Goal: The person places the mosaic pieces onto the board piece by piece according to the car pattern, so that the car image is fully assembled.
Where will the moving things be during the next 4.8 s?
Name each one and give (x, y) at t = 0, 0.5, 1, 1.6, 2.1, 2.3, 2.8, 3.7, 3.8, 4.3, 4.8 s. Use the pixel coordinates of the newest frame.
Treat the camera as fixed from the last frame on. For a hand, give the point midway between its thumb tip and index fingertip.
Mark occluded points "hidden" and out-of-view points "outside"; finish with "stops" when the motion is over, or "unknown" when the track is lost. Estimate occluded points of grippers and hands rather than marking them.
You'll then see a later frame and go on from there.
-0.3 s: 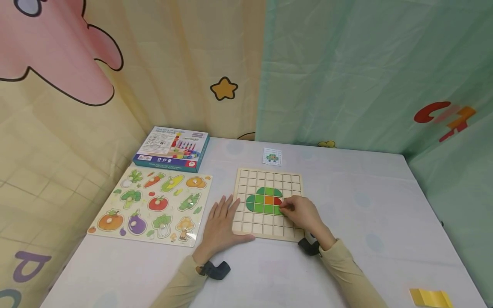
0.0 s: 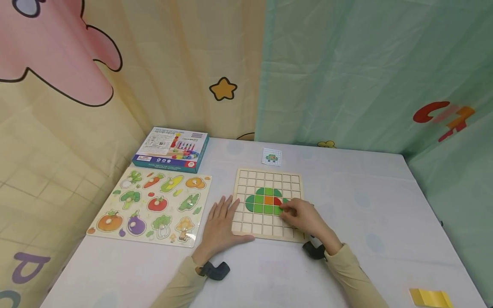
dark green quarter-circle tile: (309, 207) (309, 207) (309, 207) (310, 206) (311, 206) (313, 206) (312, 208) (290, 211) stops
right hand: (279, 213) (298, 206) (314, 204) (307, 208) (310, 207) (311, 208) (314, 209) (293, 211) (292, 211) stops

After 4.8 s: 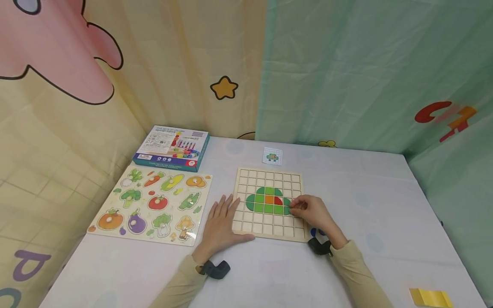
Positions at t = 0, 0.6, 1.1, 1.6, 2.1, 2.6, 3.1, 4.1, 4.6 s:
blue semicircle tile: (312, 220) (312, 220) (312, 220) (313, 217) (313, 218) (313, 219) (296, 216) (257, 216) (258, 215)
right hand: (290, 211) (296, 209) (314, 215) (313, 221) (314, 222) (314, 221) (296, 220) (256, 219) (257, 218)

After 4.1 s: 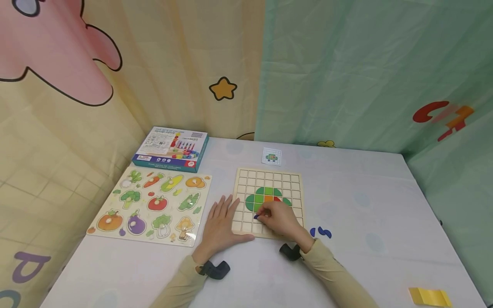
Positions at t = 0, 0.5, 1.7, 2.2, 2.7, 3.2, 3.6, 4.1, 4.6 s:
blue semicircle tile: (313, 232) (313, 232) (313, 232) (313, 231) (316, 226) (317, 221) stops
right hand: (256, 219) (256, 218) (312, 219) (311, 234) (315, 228) (317, 225) stops

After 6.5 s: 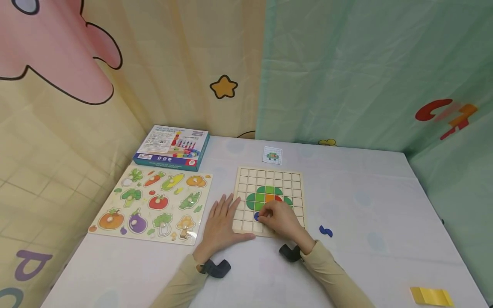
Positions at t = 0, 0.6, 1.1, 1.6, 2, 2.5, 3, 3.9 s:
blue semicircle tile: (330, 233) (330, 233) (330, 233) (330, 233) (329, 231) (328, 229) (328, 232) (286, 218)
right hand: (257, 220) (255, 219) (282, 213) (324, 221) (323, 231) (328, 232) (330, 236) (285, 221)

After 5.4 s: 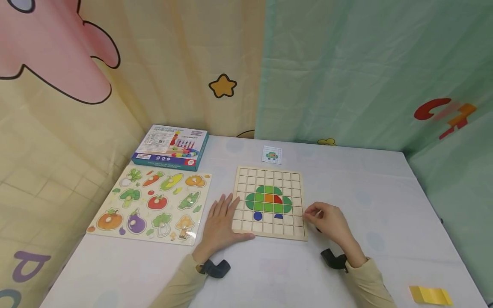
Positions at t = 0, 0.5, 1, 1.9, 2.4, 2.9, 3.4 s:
blue semicircle tile: (319, 230) (319, 226) (318, 225) (315, 221) (286, 219) (278, 219) (278, 220)
right hand: (304, 218) (319, 227) (318, 229) (313, 225) (284, 224) (276, 224) (279, 224)

